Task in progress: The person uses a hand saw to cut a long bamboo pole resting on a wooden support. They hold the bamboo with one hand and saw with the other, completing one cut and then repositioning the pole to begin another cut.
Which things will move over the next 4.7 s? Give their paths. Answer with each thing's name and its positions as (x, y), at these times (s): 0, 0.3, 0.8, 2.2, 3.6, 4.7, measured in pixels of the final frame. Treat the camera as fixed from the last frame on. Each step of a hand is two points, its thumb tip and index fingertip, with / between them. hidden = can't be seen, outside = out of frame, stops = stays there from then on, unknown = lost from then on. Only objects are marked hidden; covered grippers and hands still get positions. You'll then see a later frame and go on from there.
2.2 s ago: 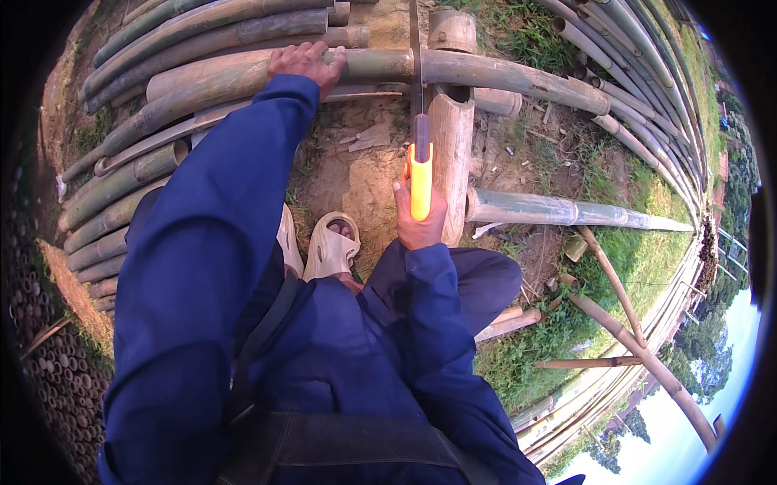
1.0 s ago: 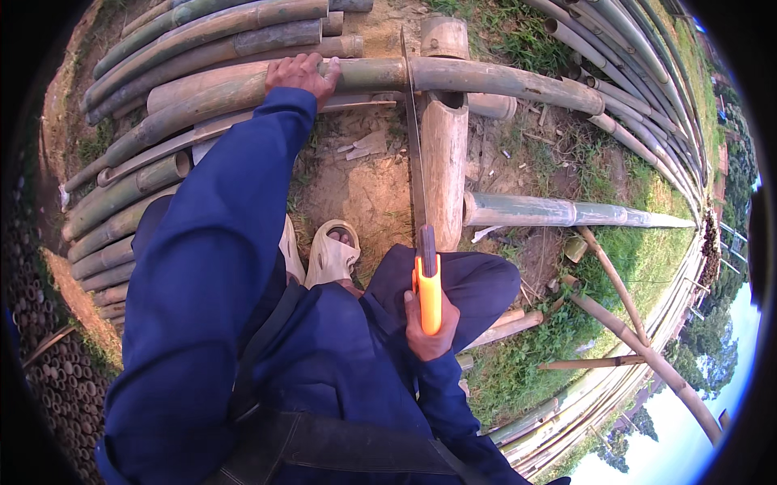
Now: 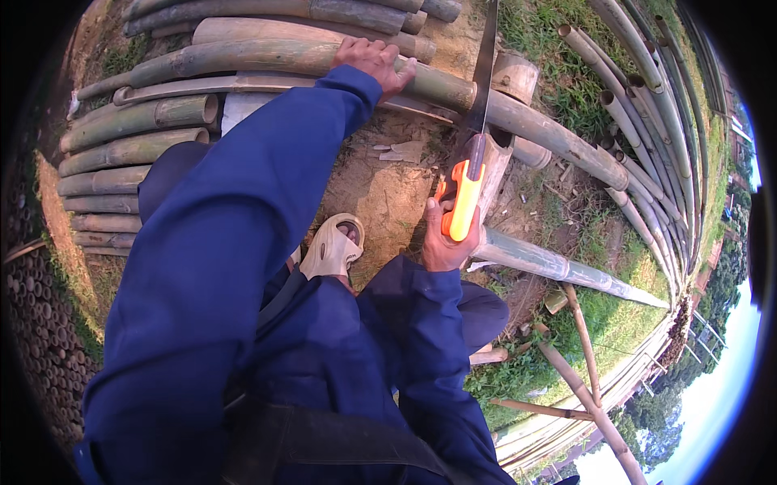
hand saw with orange handle: (475, 145) (474, 156) (471, 166) (474, 160) (457, 193) (476, 143)
right hand: (434, 196)/(449, 199) (432, 211)/(435, 213) (430, 227)/(432, 234) (436, 216)/(437, 222) (421, 250)/(424, 253) (437, 196)/(437, 212)

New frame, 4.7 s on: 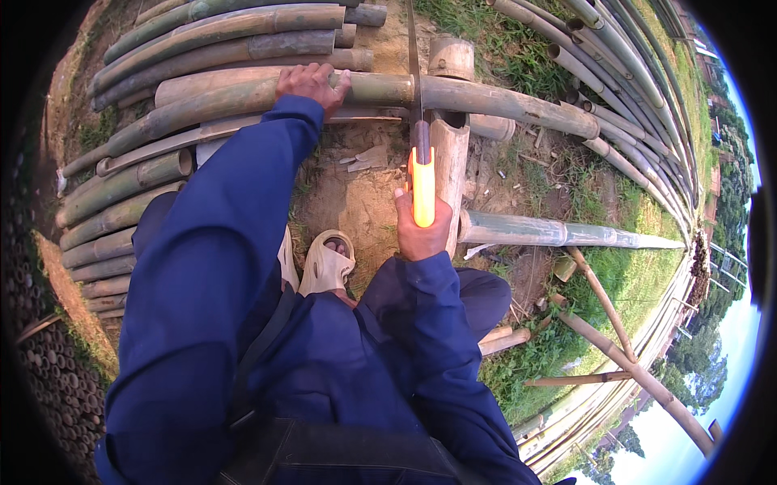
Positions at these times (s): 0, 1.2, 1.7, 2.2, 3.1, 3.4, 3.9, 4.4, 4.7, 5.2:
hand saw with orange handle: (421, 131) (410, 250) (422, 237) (417, 241) (420, 213) (420, 130) (422, 132) (419, 140) (422, 212) (419, 198)
left hand: (346, 75)/(326, 73) (327, 79)/(309, 74) (337, 77)/(316, 74) (337, 79)/(318, 73) (335, 77)/(315, 72) (344, 76)/(322, 72) (341, 77)/(322, 72) (344, 75)/(323, 71) (340, 72)/(319, 70) (338, 79)/(319, 76)
right hand: (399, 192)/(403, 207) (394, 289)/(398, 286) (402, 299)/(407, 290) (395, 300)/(403, 286) (398, 275)/(402, 270) (396, 189)/(401, 201) (403, 193)/(407, 210) (399, 212)/(406, 231) (401, 271)/(406, 271) (397, 257)/(402, 261)

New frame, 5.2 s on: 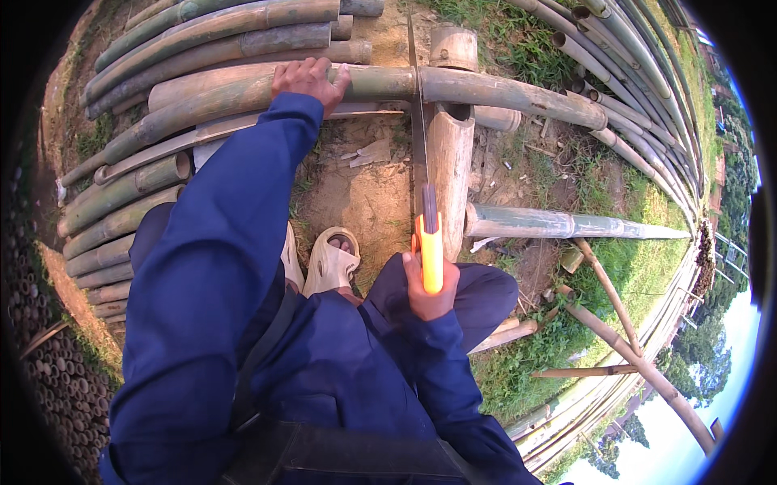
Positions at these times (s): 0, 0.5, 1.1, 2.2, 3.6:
hand saw with orange handle: (429, 194) (426, 191) (428, 125) (423, 140) (418, 144)
right hand: (406, 255)/(410, 259) (403, 249)/(408, 255) (404, 185)/(410, 201) (401, 204)/(408, 220) (394, 206)/(401, 212)

